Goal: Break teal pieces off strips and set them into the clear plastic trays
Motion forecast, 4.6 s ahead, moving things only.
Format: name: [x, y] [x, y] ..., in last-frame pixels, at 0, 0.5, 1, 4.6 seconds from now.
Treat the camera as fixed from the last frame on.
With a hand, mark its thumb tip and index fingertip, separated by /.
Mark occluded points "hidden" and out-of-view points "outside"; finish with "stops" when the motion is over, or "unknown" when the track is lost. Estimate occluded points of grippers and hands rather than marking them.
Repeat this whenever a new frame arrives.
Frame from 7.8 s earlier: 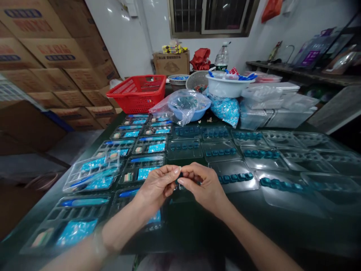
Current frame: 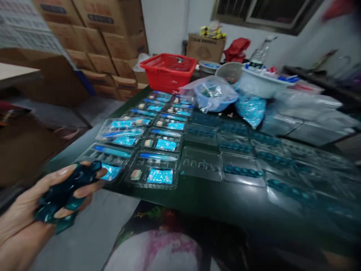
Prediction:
clear plastic tray: [201, 164] [201, 164] [201, 164] [200, 190]

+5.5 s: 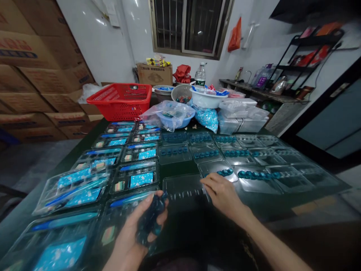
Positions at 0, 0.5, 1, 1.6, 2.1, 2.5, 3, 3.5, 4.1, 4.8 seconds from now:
bunch of teal plastic pieces: [152, 217] [151, 217] [159, 219] [162, 220] [164, 219] [170, 217] [163, 213] [164, 218] [164, 225] [165, 223]
small teal plastic piece: hidden hidden hidden hidden hidden [179, 179] [178, 182] [176, 183] [170, 190] [173, 197]
left hand: [155, 195]/[161, 192] [152, 194]/[161, 190] [161, 195]/[169, 191] [166, 196]/[167, 198] [170, 194]/[170, 197] [175, 192]/[175, 194] [166, 188]/[168, 187] [169, 191]/[170, 190] [169, 197]/[170, 194] [167, 198]/[169, 198]
right hand: [207, 186]/[199, 185] [182, 193]/[177, 187] [173, 197]/[172, 195] [172, 197]/[169, 195] [176, 197]/[171, 198] [179, 177]/[175, 178] [177, 181]/[175, 182] [174, 183]/[171, 185] [170, 190]/[165, 185] [176, 204]/[168, 194]

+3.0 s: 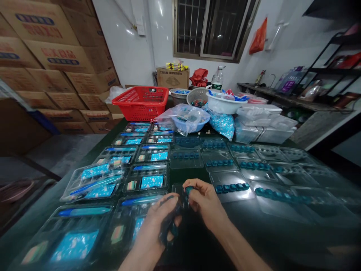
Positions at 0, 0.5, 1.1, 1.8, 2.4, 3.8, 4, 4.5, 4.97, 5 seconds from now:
bunch of teal plastic pieces: [171, 222] [172, 227] [171, 235] [172, 233] [163, 237] [146, 242] [155, 237] [168, 236] stops
small teal plastic piece: [189, 191] [187, 192] [180, 199] [183, 207] [199, 206] hidden hidden hidden hidden hidden
left hand: [177, 196]/[178, 194] [179, 200]/[180, 198] [179, 206]/[180, 202] [177, 205]/[178, 206] [171, 208]/[171, 213] [152, 212]/[158, 212] [159, 207]/[167, 210] [171, 201]/[181, 215] [174, 205]/[181, 214] [175, 206]/[182, 215]
right hand: [188, 190]/[186, 191] [185, 191]/[182, 193] [180, 199]/[176, 191] [186, 216]/[178, 203] [204, 203]/[195, 203] [180, 207]/[179, 209] [181, 207]/[175, 196] [177, 207]/[172, 205] [182, 209]/[178, 204] [181, 209]/[179, 204]

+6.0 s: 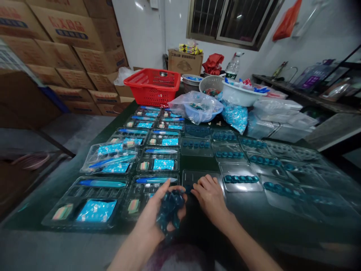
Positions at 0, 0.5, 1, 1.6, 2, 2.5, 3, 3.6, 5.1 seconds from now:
bunch of teal plastic pieces: [170, 212] [181, 215] [185, 215] [184, 216] [184, 218] [187, 220] [185, 220] [186, 224] [173, 195]
small teal plastic piece: hidden hidden hidden [192, 187] [195, 193] [200, 195] [204, 195] [201, 200] hidden
left hand: [172, 181]/[183, 189] [182, 182]/[192, 191] [189, 185]/[194, 192] [188, 191]/[190, 194] [190, 193]/[190, 198] [193, 196]/[196, 201] [193, 195]/[197, 202] [197, 201]/[198, 205] [174, 170]/[184, 180]
right hand: [194, 188]/[196, 191] [198, 202]/[188, 200] [199, 196]/[196, 197] [199, 187]/[196, 192] [202, 195]/[193, 186] [205, 196]/[202, 190] [209, 195]/[205, 189] [206, 200]/[203, 196] [204, 122]/[201, 120]

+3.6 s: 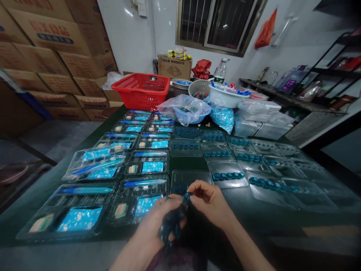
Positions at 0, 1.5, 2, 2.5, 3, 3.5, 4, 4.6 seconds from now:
bunch of teal plastic pieces: [172, 223] [159, 196] [179, 218] [183, 225] [180, 216] [182, 219] [178, 214] [180, 216]
left hand: [183, 200]/[184, 203] [160, 171]/[170, 180] [175, 184]/[193, 201] [178, 186]/[195, 202] [176, 185]/[190, 201] [178, 185]/[193, 209] [182, 189]/[188, 195] [187, 193]/[188, 189]
right hand: [191, 198]/[189, 195] [188, 124]/[185, 122] [180, 198]/[177, 197] [187, 210]/[179, 205] [186, 194]/[180, 191] [183, 198]/[182, 204] [192, 193]/[191, 194] [188, 188]/[185, 188]

